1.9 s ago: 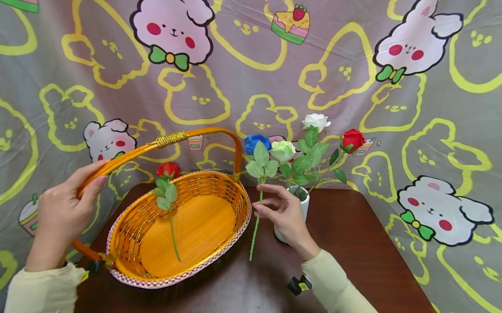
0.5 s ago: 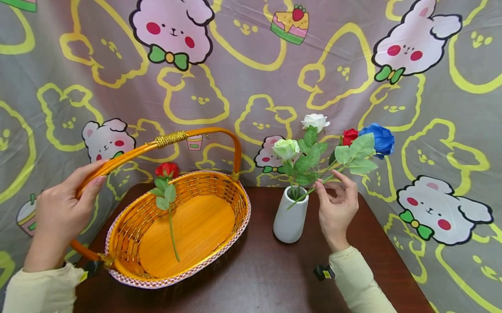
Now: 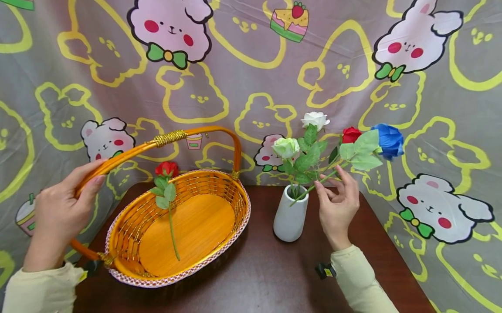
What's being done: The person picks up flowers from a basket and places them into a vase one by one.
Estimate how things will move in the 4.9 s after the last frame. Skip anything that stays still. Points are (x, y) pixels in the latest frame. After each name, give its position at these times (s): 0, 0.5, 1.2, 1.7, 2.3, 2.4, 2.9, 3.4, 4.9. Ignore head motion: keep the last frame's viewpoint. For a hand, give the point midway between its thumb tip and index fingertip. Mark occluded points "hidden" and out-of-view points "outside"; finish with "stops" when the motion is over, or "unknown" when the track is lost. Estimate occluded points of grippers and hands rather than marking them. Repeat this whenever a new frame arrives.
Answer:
blue rose: (359, 154) (366, 151) (349, 151) (346, 148) (340, 152) (341, 152) (343, 153) (341, 155) (339, 152)
left hand: (101, 169) (101, 168) (99, 167) (99, 167) (97, 169) (96, 170) (215, 218) (283, 209) (285, 213)

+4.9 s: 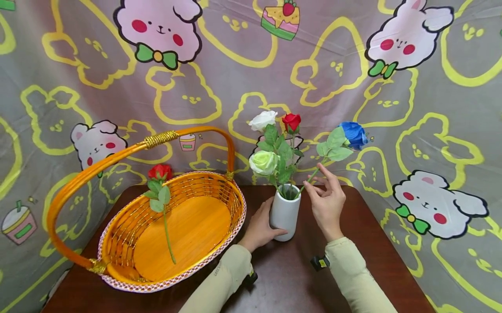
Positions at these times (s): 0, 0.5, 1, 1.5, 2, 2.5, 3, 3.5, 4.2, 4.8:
blue rose: (333, 150) (329, 150) (321, 154) (316, 158) (313, 165) stops
left hand: (281, 213) (282, 213) (282, 213) (281, 213) (282, 213) (280, 214) (260, 206) (126, 164) (88, 174) (88, 176)
right hand: (312, 173) (309, 175) (303, 180) (300, 182) (299, 187) (312, 194) (292, 210) (257, 216) (219, 195) (186, 186)

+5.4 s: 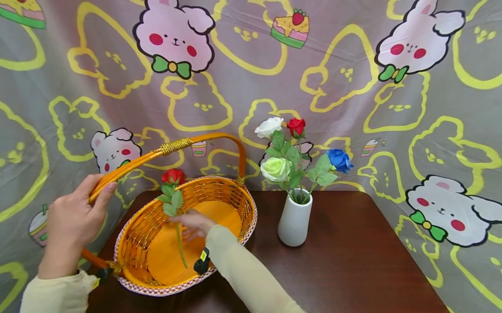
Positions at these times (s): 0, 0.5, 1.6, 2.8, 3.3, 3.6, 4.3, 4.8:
red rose: (175, 206) (174, 205) (180, 191) (213, 205) (227, 213) (242, 203) (288, 181) (315, 177)
right hand: (176, 216) (171, 224) (178, 210) (215, 234) (230, 248) (238, 242) (265, 217) (285, 206)

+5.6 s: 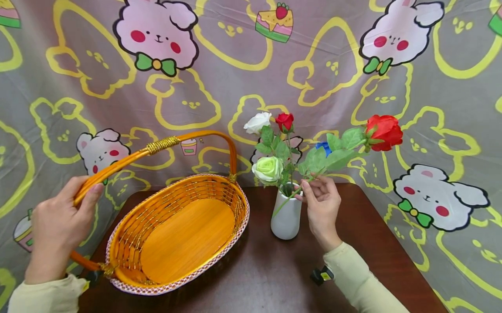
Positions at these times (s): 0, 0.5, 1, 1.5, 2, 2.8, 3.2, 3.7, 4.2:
red rose: (341, 155) (360, 148) (363, 147) (356, 148) (339, 145) (339, 147) (337, 148) (332, 149) (324, 155)
right hand: (307, 179) (323, 167) (326, 166) (321, 170) (312, 172) (313, 175) (311, 177) (308, 180) (304, 185)

